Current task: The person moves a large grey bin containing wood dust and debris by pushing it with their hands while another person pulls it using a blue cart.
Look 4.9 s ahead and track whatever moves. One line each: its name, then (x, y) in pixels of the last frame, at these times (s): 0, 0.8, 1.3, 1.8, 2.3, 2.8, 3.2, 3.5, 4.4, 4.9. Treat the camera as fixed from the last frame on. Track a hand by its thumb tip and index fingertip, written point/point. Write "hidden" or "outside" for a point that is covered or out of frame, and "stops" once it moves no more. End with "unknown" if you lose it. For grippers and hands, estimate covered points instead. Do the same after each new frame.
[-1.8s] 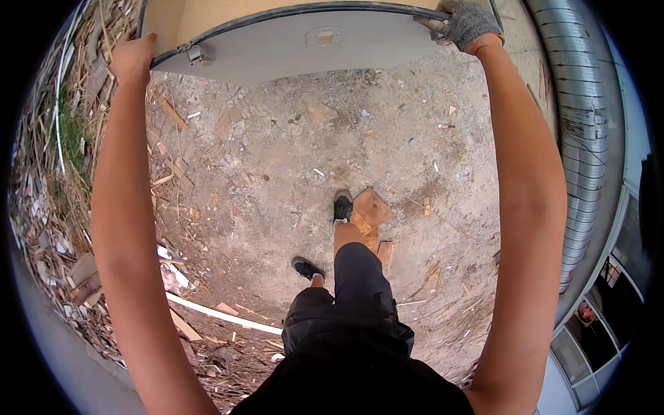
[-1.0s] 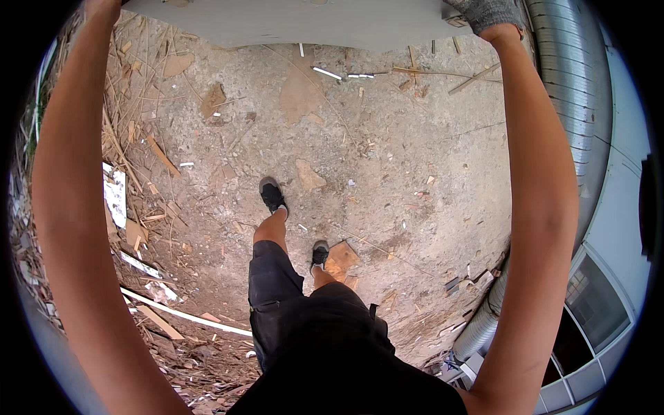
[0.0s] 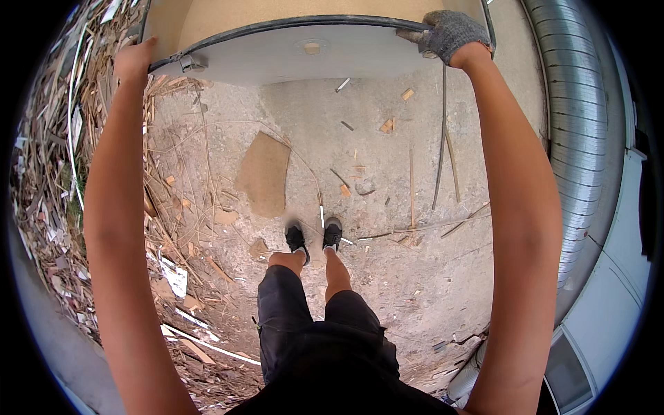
right hand: (403, 35)/(430, 28) outside unknown

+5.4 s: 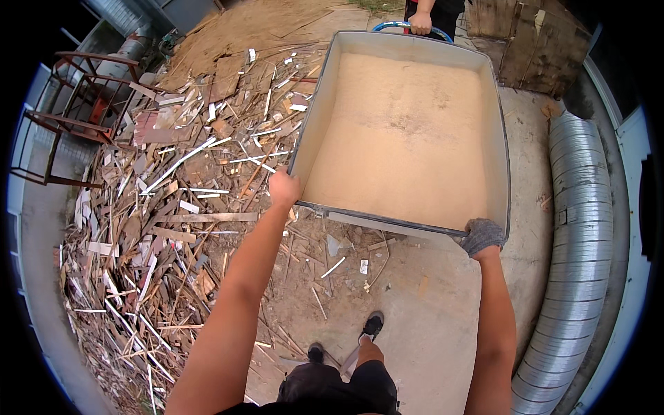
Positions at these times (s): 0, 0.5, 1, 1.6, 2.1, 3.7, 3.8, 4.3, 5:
large grey bin of wood dust: (403, 136) (385, 73) (377, 34) (374, 10) (375, 1) outside outside outside outside
left hand: (289, 177)/(282, 173) (299, 115)/(289, 110) (309, 65)/(301, 61) (307, 36)/(298, 36) (317, 14)/(310, 14) outside outside (220, 60)/(215, 66) (228, 30)/(229, 33)
right hand: (451, 234)/(466, 228) (452, 143)/(463, 134) (444, 85)/(453, 81) (421, 48)/(430, 47) (412, 32)/(421, 32) (379, 6)/(384, 11) (376, 5)/(380, 10) (372, 11)/(376, 19) outside

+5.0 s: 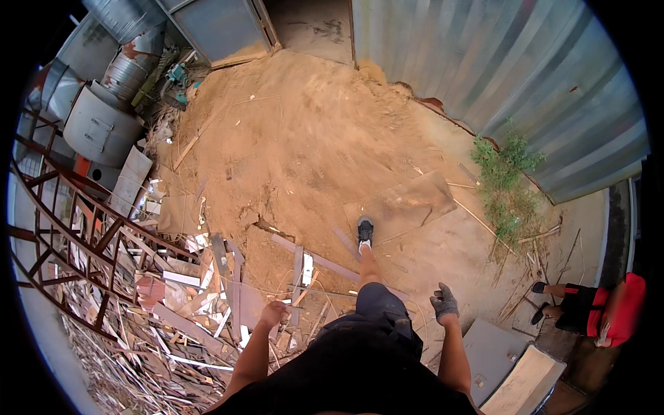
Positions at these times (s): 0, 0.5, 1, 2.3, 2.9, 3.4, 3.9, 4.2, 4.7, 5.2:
left hand: (284, 308)/(284, 307) (252, 237)/(252, 237) (237, 223)/(240, 223) (285, 34)/(285, 33) (323, 59)/(324, 61) (372, 80)/(372, 83) (425, 134)/(423, 135) (443, 157)/(442, 155) (469, 238)/(467, 238) (488, 316)/(485, 313)
right hand: (431, 299)/(440, 285) (424, 37)/(427, 20) outside unknown

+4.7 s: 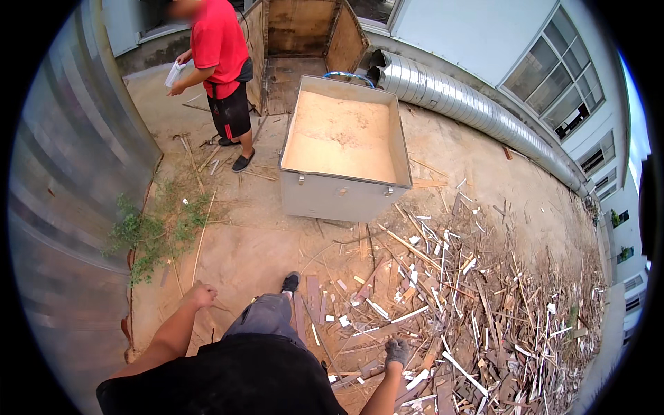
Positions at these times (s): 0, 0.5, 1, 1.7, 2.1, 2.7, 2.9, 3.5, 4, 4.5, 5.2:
large grey bin of wood dust: (344, 147) (344, 147) (343, 147) (337, 157) (338, 154) (339, 153) (338, 152) (338, 154) (337, 153) (335, 153) (336, 162)
left hand: (217, 295)/(218, 294) (278, 225)/(277, 228) (281, 175)/(273, 186) (277, 184)/(268, 192) (280, 181)/(272, 186) (282, 178)/(275, 183) (280, 179)/(273, 184) (279, 182)/(272, 185) stops
right hand: (391, 342)/(393, 339) (382, 353)/(380, 357) (425, 243)/(428, 242) (396, 186)/(403, 190) (398, 178)/(405, 183) stops

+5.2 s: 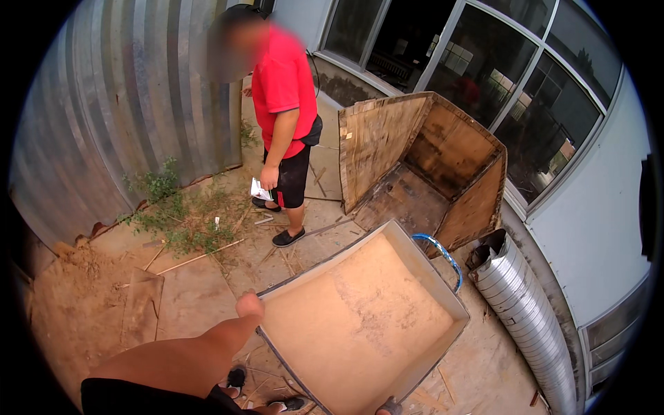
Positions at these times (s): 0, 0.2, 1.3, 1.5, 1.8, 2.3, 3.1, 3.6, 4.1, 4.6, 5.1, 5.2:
large grey bin of wood dust: (360, 319) (361, 318) (359, 319) (363, 319) (362, 308) (363, 302) (362, 311) (356, 321) stops
right hand: (392, 395)/(389, 406) (391, 395)/(390, 405) (389, 394)/(387, 406) (391, 393)/(389, 402) (391, 387)/(388, 392) (390, 387)/(388, 393) (393, 389)/(392, 398) (388, 390)/(390, 399) (390, 397)/(390, 405) stops

